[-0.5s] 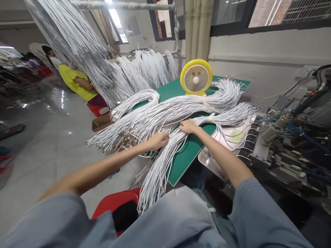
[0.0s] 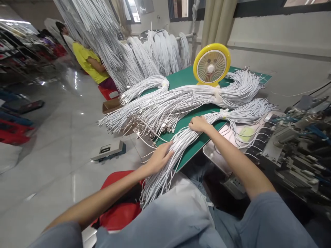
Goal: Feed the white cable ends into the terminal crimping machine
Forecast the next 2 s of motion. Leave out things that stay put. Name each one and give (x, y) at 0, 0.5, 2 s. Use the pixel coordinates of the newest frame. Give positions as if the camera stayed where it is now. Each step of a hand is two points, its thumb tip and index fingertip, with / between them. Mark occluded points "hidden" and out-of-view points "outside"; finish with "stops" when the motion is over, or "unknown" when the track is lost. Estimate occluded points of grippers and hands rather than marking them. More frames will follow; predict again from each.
tied bundle of white cables: (189, 135) (184, 141) (199, 126)
left hand: (174, 152)/(174, 143) (173, 149)/(169, 147) (188, 157)/(188, 160)
right hand: (190, 124)/(191, 128) (181, 133)/(183, 137) (233, 165)/(227, 161)

